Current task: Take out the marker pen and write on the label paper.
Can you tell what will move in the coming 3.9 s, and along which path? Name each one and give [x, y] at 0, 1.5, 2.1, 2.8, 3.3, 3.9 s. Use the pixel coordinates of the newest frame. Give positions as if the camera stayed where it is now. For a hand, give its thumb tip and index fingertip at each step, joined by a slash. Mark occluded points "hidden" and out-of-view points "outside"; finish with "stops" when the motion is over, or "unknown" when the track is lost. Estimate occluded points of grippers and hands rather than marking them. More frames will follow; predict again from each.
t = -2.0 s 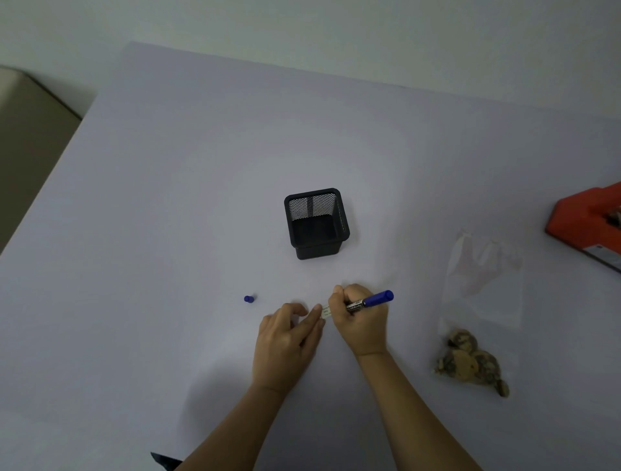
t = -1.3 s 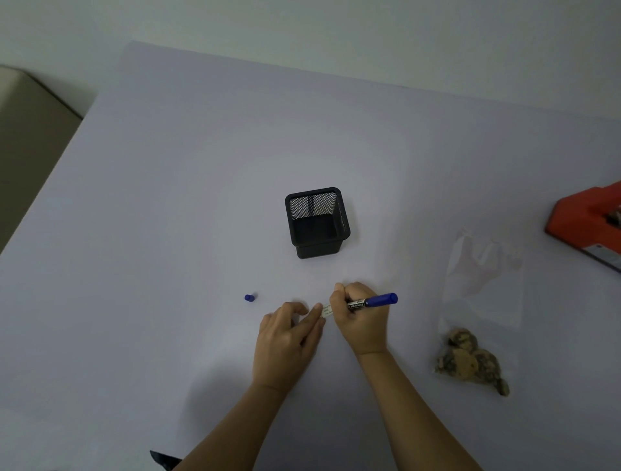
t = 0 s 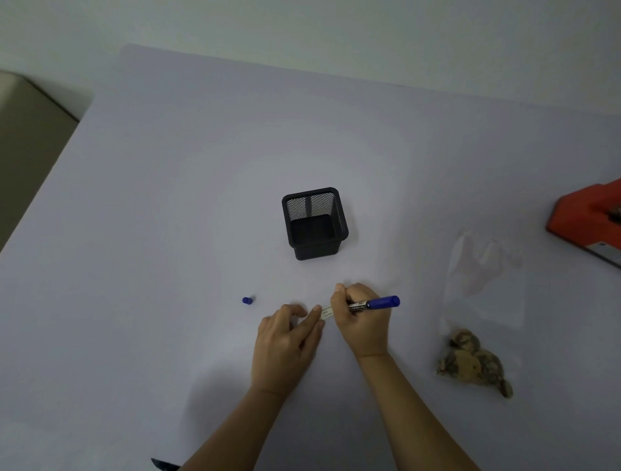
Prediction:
blue marker pen: [367, 305] [365, 306] [364, 306] [365, 306] [373, 300] [399, 304]
right hand: [340, 288]/[345, 310] [340, 287]/[345, 310] [342, 288]/[345, 308] [343, 288]/[346, 307] [353, 280]/[353, 305] [384, 275]/[369, 305]

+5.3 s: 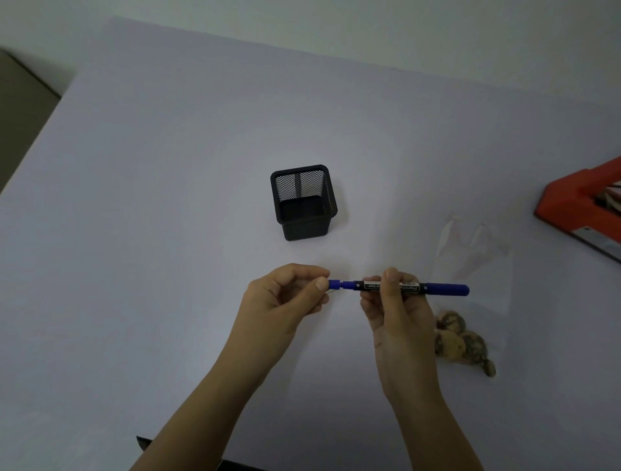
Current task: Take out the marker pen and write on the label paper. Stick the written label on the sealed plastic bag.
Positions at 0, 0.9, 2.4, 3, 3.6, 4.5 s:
blue marker pen: [403, 287] [372, 260] [312, 188] stops
small blue pen cap: [333, 285] [308, 266] hidden hidden hidden hidden
white label backing paper: hidden hidden [323, 288] [324, 289] [332, 278] hidden
left hand: [322, 280]/[332, 273] [294, 265]/[311, 266] [315, 299]/[309, 284] [314, 285]/[313, 278] [311, 286]/[309, 269] [316, 283]/[317, 279]
right hand: [389, 279]/[379, 277] [389, 256]/[391, 233] [331, 292]/[331, 276] [331, 292]/[332, 289] [334, 282]/[335, 276] [324, 290]/[324, 281]

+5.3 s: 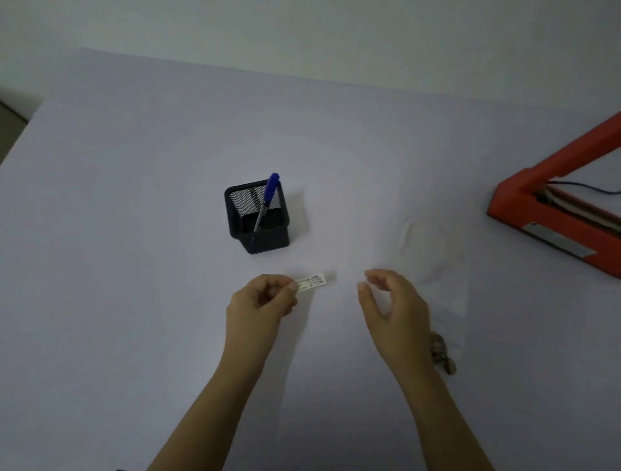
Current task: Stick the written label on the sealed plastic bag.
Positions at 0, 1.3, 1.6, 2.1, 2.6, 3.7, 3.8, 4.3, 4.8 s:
small printed label sticker: [310, 283] [439, 266] [435, 266] [431, 266] [433, 266] [433, 266] [433, 266] [433, 266] [433, 258]
clear plastic bag of snacks: [439, 301] [439, 301] [439, 301] [439, 301] [439, 301] [439, 301] [439, 301] [439, 301] [425, 298]
left hand: [289, 284]/[295, 282] [428, 258]/[430, 261] [427, 258]/[432, 259] [421, 287]/[432, 266] [421, 280]/[428, 257] [411, 280]/[414, 250] [408, 275]/[407, 241] [394, 281]/[386, 252] [394, 271]/[394, 256]
right hand: [361, 284]/[365, 272] [446, 287]/[453, 260] [443, 289]/[447, 267] [443, 288]/[447, 267] [442, 287]/[446, 268] [440, 286]/[455, 261] [439, 286]/[459, 257] [459, 345]/[491, 323] [437, 336]/[461, 312]

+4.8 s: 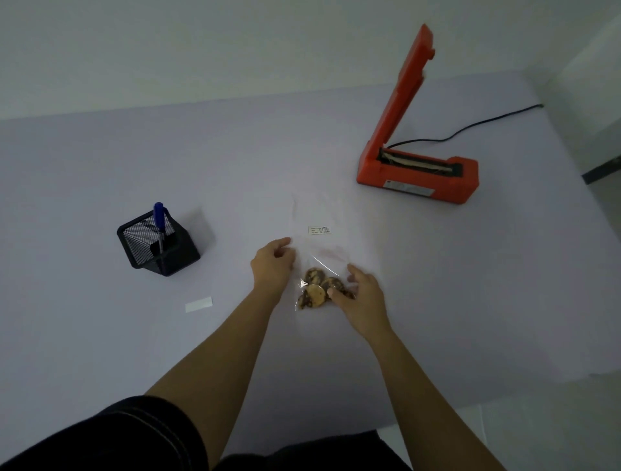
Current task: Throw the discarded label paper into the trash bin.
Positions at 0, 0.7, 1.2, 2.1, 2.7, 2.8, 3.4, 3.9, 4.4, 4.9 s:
blue marker pen: [160, 227] [160, 227] [160, 227] [179, 189] [219, 83] [220, 79] [215, 87] stops
small printed label sticker: [319, 230] [273, 131] [270, 122] stops
clear plastic bag of snacks: [320, 264] [278, 163] [275, 154] stops
black mesh pen holder: [158, 243] [158, 243] [158, 243] [184, 206] [219, 104] [221, 100] stops
left hand: [287, 251]/[288, 239] [245, 142]/[243, 137] [244, 134]/[237, 131] [203, 194]/[162, 168] [234, 95]/[199, 70] [235, 89]/[200, 66] [233, 193]/[220, 168] [197, 312]/[185, 298] [192, 313]/[187, 313] [187, 309]/[185, 315]
right hand: [330, 291]/[347, 266] [283, 167]/[297, 148] [281, 157]/[295, 139] [258, 236]/[267, 207] [259, 239]/[268, 211] [259, 238]/[269, 210] [261, 237]/[270, 210] [257, 244]/[265, 216] [225, 306]/[223, 281] [224, 306]/[220, 278]

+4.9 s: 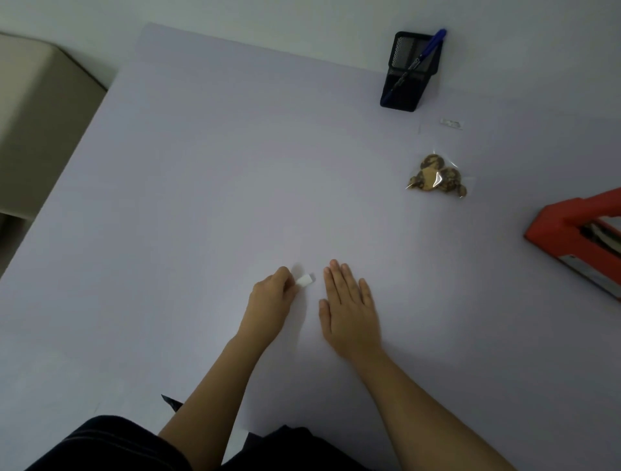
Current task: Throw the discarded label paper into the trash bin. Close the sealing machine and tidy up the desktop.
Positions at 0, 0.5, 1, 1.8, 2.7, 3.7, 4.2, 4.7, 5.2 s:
white label backing paper: [305, 281] [279, 300] [111, 390] [178, 384] hidden hidden hidden hidden hidden
left hand: [295, 285]/[291, 291] [271, 306]/[270, 299] [103, 406]/[107, 401] [177, 386]/[178, 386] [208, 375]/[209, 375] [84, 464]/[85, 439] [263, 413]/[254, 360] [569, 319]/[537, 267] [612, 252]/[587, 211]
right hand: [327, 299]/[333, 269] [324, 300]/[329, 270] [135, 382]/[135, 355] [207, 360]/[208, 340] [230, 342]/[229, 338] outside/[137, 423] [322, 452]/[369, 410] outside outside

